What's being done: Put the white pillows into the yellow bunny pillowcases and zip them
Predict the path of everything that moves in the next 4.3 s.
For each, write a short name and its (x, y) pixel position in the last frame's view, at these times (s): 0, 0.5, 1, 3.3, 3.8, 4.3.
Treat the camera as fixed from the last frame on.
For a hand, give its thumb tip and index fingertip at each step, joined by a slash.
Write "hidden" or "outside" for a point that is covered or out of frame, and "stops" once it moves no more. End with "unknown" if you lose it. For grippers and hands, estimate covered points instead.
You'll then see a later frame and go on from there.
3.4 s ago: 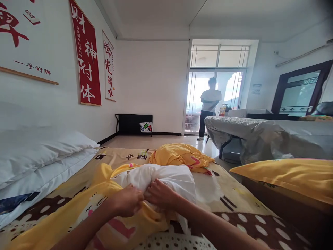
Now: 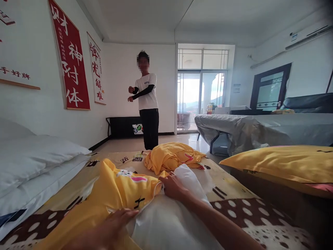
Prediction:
white pillow: (172, 219) (198, 137) (176, 212) outside outside (142, 236)
yellow bunny pillowcase: (112, 198) (125, 132) (145, 181) (141, 211) (136, 192) (133, 175)
right hand: (165, 189)/(160, 184) (140, 145)/(134, 145) (169, 205)/(156, 199) (201, 245)/outside unknown

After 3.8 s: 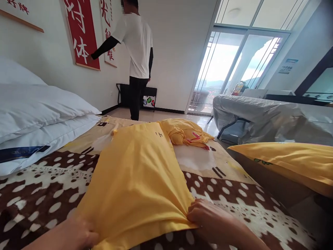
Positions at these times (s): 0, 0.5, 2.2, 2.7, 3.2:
white pillow: (142, 200) (141, 185) (145, 136) (144, 141) (149, 153)
yellow bunny pillowcase: (140, 152) (138, 137) (142, 117) stops

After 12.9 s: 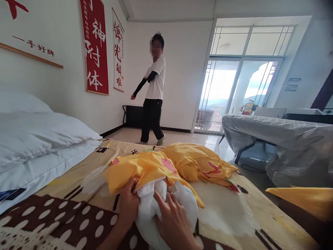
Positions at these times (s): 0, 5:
white pillow: (159, 205) (158, 216)
yellow bunny pillowcase: (146, 170) outside
left hand: (142, 189)/(141, 191) (120, 182)/(115, 189)
right hand: (160, 218)/(153, 189) (195, 215)/(182, 199)

